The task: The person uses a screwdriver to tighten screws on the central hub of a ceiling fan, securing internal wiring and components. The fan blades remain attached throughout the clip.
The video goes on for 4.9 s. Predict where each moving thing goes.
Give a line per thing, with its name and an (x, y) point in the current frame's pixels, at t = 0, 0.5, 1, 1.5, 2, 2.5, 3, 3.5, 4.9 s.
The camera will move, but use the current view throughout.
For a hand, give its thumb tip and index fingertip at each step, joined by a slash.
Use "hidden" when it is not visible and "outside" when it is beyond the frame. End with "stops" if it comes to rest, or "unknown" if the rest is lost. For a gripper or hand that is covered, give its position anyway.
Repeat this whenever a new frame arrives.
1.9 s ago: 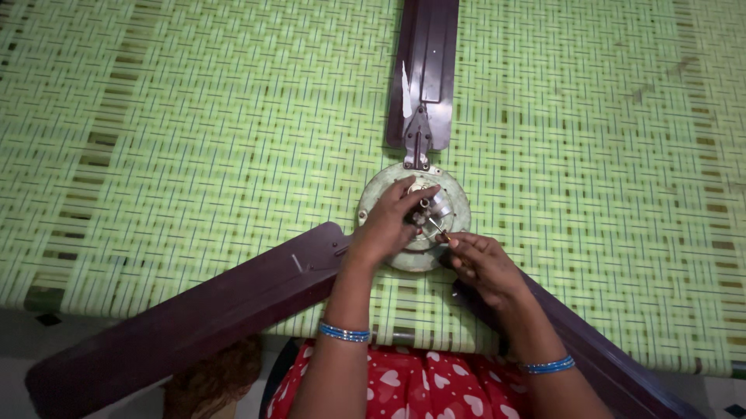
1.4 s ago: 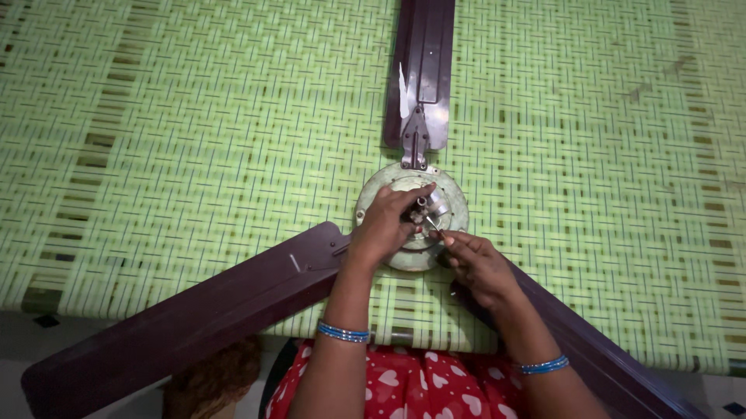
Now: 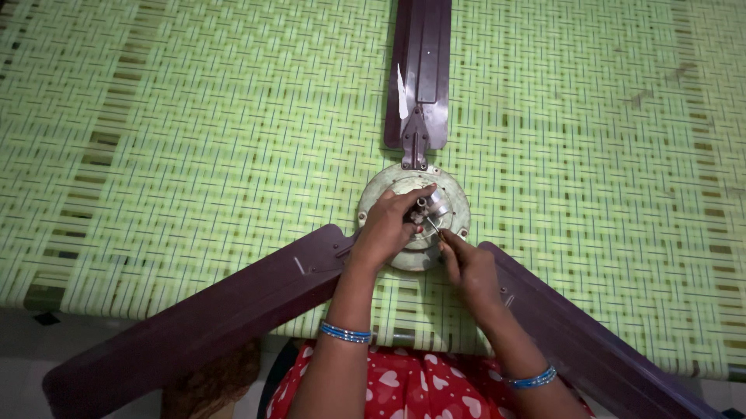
right hand: (442, 245)/(445, 230) (454, 243)/(444, 248) (449, 236)/(428, 241) (439, 239)/(432, 249) (441, 241)/(443, 245) (442, 239)/(439, 235) (439, 240)/(440, 228) (442, 238)/(428, 242) (436, 241)/(436, 234)

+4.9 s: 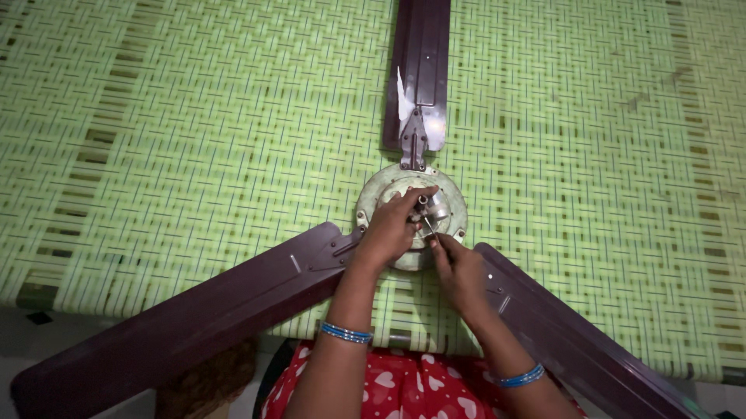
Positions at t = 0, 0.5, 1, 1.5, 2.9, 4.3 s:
yellow-handled screwdriver: (436, 237) (435, 238) (458, 244) (485, 231) (476, 236) (476, 219)
left hand: (420, 224)/(435, 185) (418, 224)/(434, 188) (421, 230)/(433, 184) (437, 227)/(412, 175) (434, 214)/(411, 188) (431, 237)/(412, 190)
right hand: (435, 246)/(435, 239) (434, 244)/(421, 244) (454, 253)/(451, 251) (485, 242)/(488, 234) (478, 251)/(485, 239) (475, 232)/(479, 216)

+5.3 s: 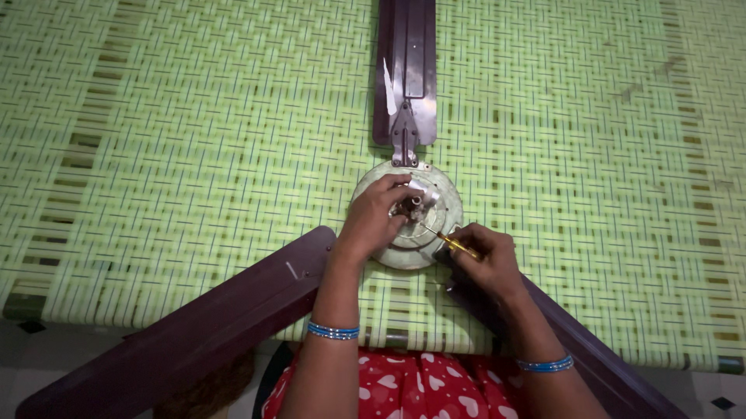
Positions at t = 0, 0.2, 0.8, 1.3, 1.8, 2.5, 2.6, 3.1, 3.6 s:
silver capacitor and fan shaft assembly: (422, 193) (419, 192) (405, 193) stops
left hand: (404, 220)/(416, 193) (404, 222)/(406, 195) (417, 219)/(411, 175) (422, 221)/(426, 188) (419, 217)/(423, 193) stops
right hand: (455, 251)/(452, 240) (452, 249)/(451, 237) (458, 241)/(460, 227) (460, 241)/(461, 227) (457, 242)/(460, 228) (460, 244)/(457, 229) (460, 244)/(457, 230) (444, 247)/(446, 235) (445, 241)/(435, 241)

